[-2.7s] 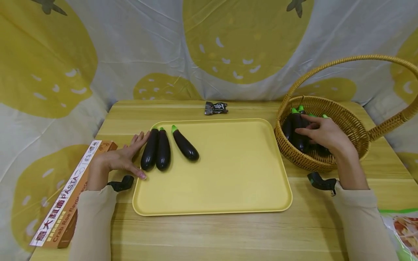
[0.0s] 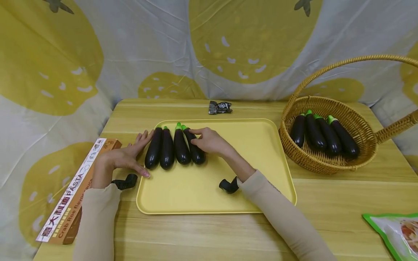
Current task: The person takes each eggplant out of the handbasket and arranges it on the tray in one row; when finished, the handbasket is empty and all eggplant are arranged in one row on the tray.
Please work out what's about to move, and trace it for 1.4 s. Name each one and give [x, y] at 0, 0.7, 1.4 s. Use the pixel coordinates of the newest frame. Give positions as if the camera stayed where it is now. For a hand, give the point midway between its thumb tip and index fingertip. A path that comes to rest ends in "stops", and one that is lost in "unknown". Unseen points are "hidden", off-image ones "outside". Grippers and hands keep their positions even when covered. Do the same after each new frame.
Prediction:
right hand: [185, 136] [188, 137] [227, 135]

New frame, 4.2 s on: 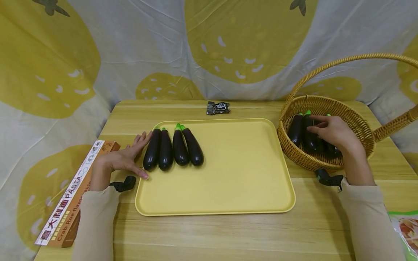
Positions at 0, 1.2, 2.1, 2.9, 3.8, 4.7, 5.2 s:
dark purple eggplant with green stem: [310, 133] [309, 135] [313, 130] [317, 134] [242, 141] [208, 147] [208, 145]
right hand: [305, 122] [304, 125] [309, 120] [311, 120] [231, 131] [197, 139] [198, 137]

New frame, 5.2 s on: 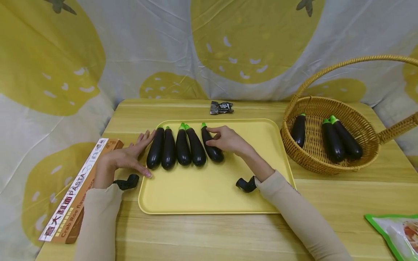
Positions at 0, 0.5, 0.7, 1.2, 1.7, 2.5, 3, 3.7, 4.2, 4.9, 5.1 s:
dark purple eggplant with green stem: [298, 130] [298, 130] [298, 130] [298, 130] [298, 130] [298, 130] [298, 130] [299, 131] [299, 131] [301, 130] [306, 126]
right hand: [201, 136] [200, 137] [200, 136] [205, 135] [229, 124] [306, 115] [302, 121] [298, 122] [297, 123] [300, 121] [305, 117]

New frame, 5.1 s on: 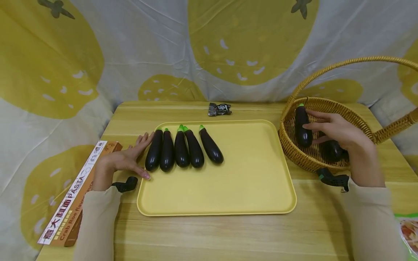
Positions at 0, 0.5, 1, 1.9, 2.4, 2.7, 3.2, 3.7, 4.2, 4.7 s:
dark purple eggplant with green stem: [303, 127] [312, 134] [278, 142] [224, 145] [222, 150] stops
right hand: [302, 117] [311, 123] [273, 131] [216, 138] [215, 142] [215, 141] [224, 138] [271, 133] [322, 122] [328, 127]

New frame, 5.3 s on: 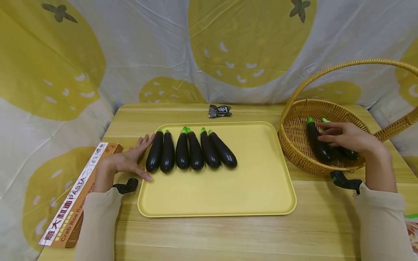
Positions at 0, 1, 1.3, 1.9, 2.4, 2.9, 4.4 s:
dark purple eggplant with green stem: [319, 141] [319, 142] [319, 142] [318, 142] [320, 134] [312, 139] [237, 147]
right hand: [316, 131] [316, 132] [316, 134] [313, 136] [316, 126] [312, 132] [230, 142]

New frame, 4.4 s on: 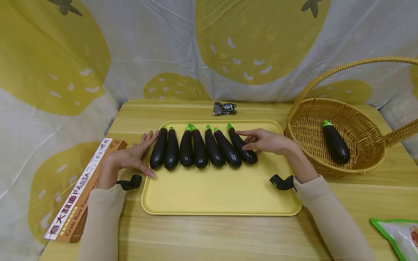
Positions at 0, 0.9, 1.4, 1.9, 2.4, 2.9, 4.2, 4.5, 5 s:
right hand: [235, 140] [236, 142] [238, 141] [245, 139] [272, 130] [316, 120] [332, 132] stops

